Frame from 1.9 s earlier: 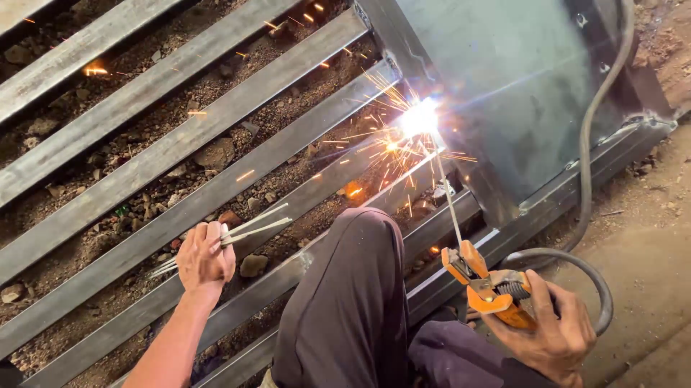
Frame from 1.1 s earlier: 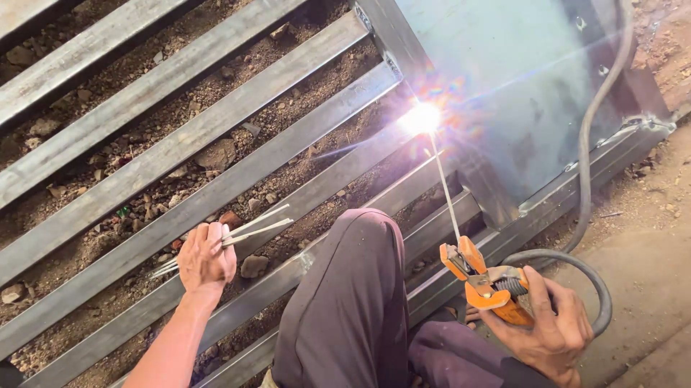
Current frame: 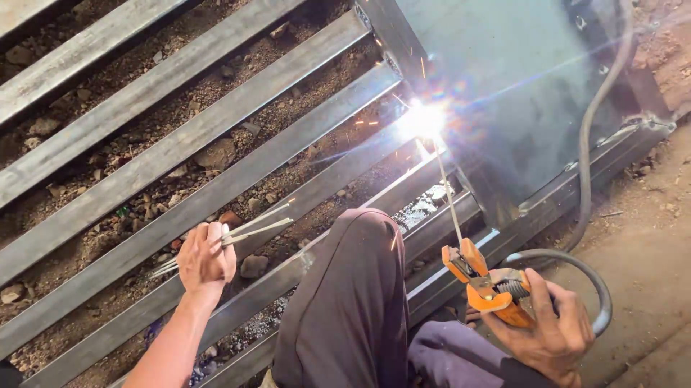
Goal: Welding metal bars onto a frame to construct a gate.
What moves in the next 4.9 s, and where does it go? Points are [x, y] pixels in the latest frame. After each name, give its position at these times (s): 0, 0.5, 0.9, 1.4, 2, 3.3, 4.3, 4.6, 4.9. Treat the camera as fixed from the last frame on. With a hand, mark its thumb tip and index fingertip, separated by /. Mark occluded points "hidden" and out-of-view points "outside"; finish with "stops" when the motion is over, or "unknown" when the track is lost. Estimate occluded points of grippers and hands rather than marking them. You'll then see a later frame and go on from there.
orange electrode holder with welding rod: [485, 287] [485, 283] [485, 284] [486, 289] [484, 282] [532, 365] [490, 313] stops
right hand: [486, 296]/[529, 270] [489, 300]/[529, 267] [490, 301]/[528, 268] [488, 301]/[531, 272] [489, 300]/[527, 266] [539, 387]/[591, 370] [484, 318]/[531, 303] stops

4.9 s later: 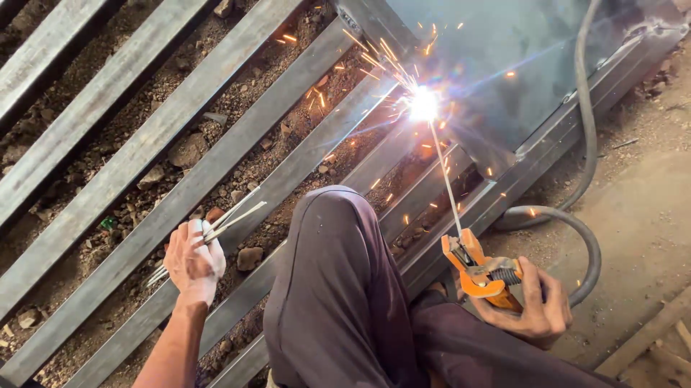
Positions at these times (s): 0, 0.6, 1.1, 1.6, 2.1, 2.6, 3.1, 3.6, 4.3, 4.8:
left hand: [208, 227]/[204, 228] [208, 227]/[203, 228] [206, 227]/[203, 229] [201, 235]/[201, 234] [208, 224]/[203, 227] [207, 227]/[202, 228] [207, 229]/[202, 231] [201, 234]/[201, 233] [206, 228]/[202, 230] [200, 239]/[199, 238]
right hand: [476, 279]/[523, 259] [475, 279]/[521, 258] [473, 276]/[521, 261] [471, 281]/[518, 260] [474, 279]/[518, 260] [474, 275]/[518, 257] [471, 278]/[518, 258] [476, 278]/[485, 274] [474, 276]/[515, 256] [466, 285]/[512, 262]

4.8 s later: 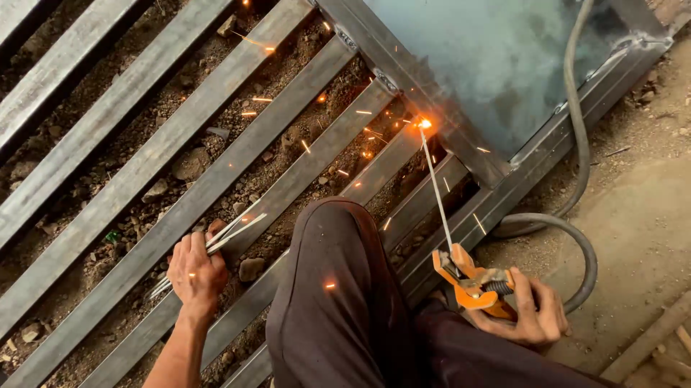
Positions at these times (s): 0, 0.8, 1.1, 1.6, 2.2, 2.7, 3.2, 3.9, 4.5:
left hand: [205, 248]/[204, 248] [213, 236]/[209, 238] [213, 236]/[208, 239] [212, 235]/[208, 239] [206, 242]/[204, 244] [212, 236]/[207, 240] [206, 241]/[206, 243] [212, 235]/[208, 238] [212, 237]/[209, 241]

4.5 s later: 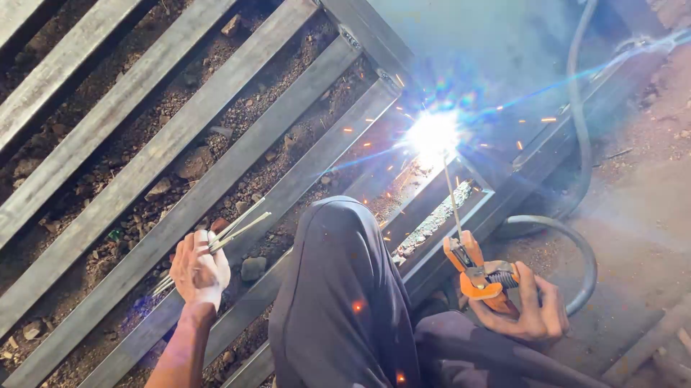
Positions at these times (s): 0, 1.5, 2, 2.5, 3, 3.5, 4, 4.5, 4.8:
orange electrode holder with welding rod: [480, 276] hidden hidden [497, 327] [482, 311] [473, 308] stops
bunch of spare welding rods: [212, 245] [212, 236] [198, 244] [191, 245] [194, 246] stops
left hand: [213, 237]/[210, 241] [207, 236]/[205, 232] [193, 248]/[192, 254] [188, 251]/[184, 257] [191, 253]/[184, 252] [189, 256]/[185, 252] [189, 251]/[185, 254] [191, 258]/[186, 255] [195, 253]/[189, 253]

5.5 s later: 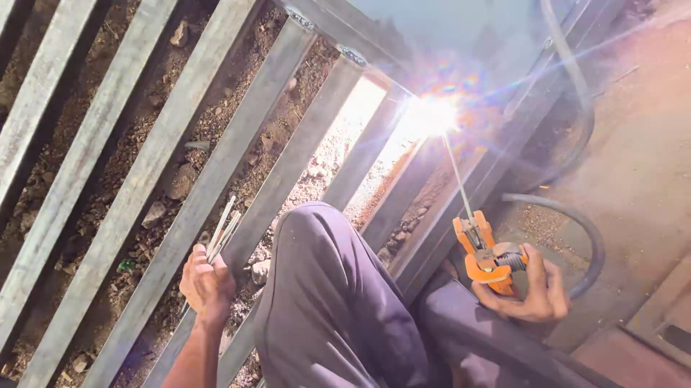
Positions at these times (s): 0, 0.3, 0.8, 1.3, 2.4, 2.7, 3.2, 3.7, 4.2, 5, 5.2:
right hand: [480, 272]/[528, 246] [485, 270]/[534, 243] [481, 271]/[530, 246] [487, 271]/[514, 254] [486, 270]/[532, 247] [484, 273]/[533, 248] [489, 272]/[480, 270] [485, 271]/[536, 246] [482, 272]/[532, 244] [488, 266]/[482, 263] [483, 269]/[501, 254]

